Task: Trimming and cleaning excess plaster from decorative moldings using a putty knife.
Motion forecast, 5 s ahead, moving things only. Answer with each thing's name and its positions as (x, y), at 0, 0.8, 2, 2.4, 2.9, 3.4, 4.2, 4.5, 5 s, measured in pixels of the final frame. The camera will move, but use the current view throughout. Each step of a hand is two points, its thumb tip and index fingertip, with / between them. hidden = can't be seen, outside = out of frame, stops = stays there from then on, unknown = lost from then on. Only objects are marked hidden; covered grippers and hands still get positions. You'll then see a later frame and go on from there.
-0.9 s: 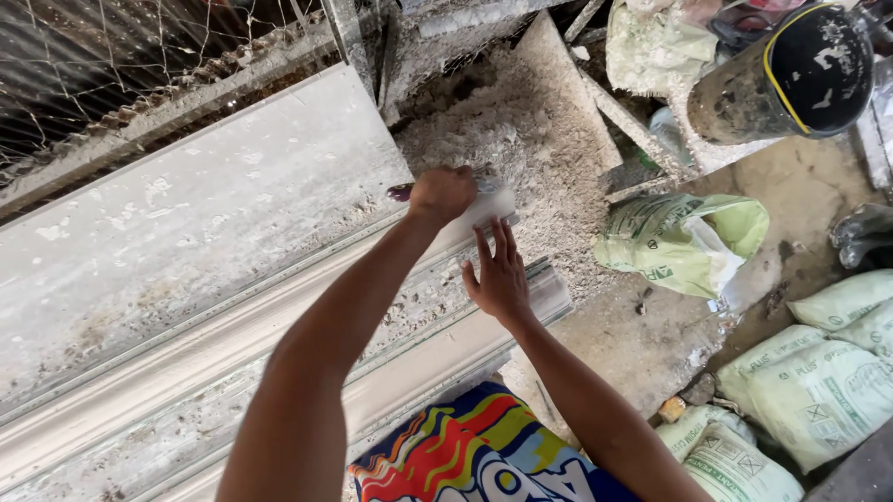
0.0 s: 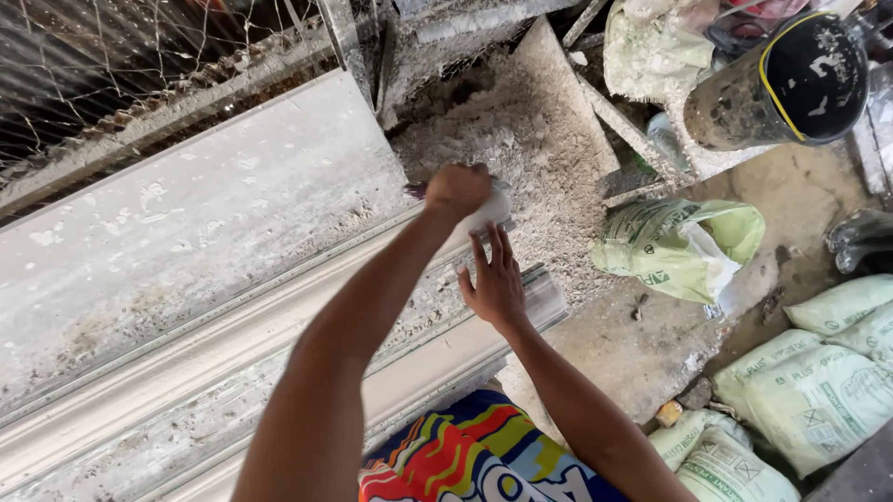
putty knife with dark handle: (460, 188) (359, 158) (368, 396) (417, 413) (484, 365) (558, 260) (535, 237) (540, 237) (543, 239)
left hand: (479, 183)/(472, 169) (369, 160)/(362, 153) (379, 415)/(363, 396) (412, 440)/(415, 413) (473, 401)/(456, 362) (412, 235)/(380, 214) (402, 230)/(379, 211) stops
right hand: (465, 270)/(476, 232) (466, 270)/(477, 232) (416, 377)/(412, 355) (435, 423)/(442, 426) (479, 422)/(470, 391) (568, 288)/(561, 266) (546, 253)/(542, 238) stops

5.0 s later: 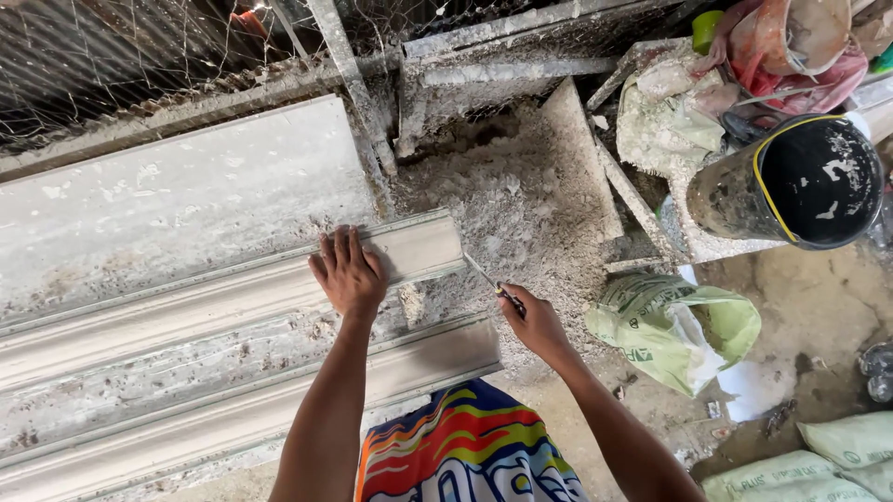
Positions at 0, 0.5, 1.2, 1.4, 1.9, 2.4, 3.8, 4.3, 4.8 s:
putty knife with dark handle: (495, 284) (488, 260) (483, 256) (487, 257) (483, 241) (509, 238) (544, 367) (531, 341) (536, 329)
left hand: (367, 250)/(350, 226) (368, 249)/(352, 226) (368, 249)/(352, 227) (368, 248)/(352, 226) (370, 250)/(354, 228) (370, 249)/(354, 225) (456, 327)/(454, 300) stops
right hand: (499, 299)/(499, 283) (495, 279)/(497, 267) (489, 269)/(494, 260) (490, 269)/(495, 260) (486, 252)/(492, 243) (515, 257)/(521, 245) (550, 384)/(552, 364) (543, 364)/(542, 348) (540, 347)/(542, 329)

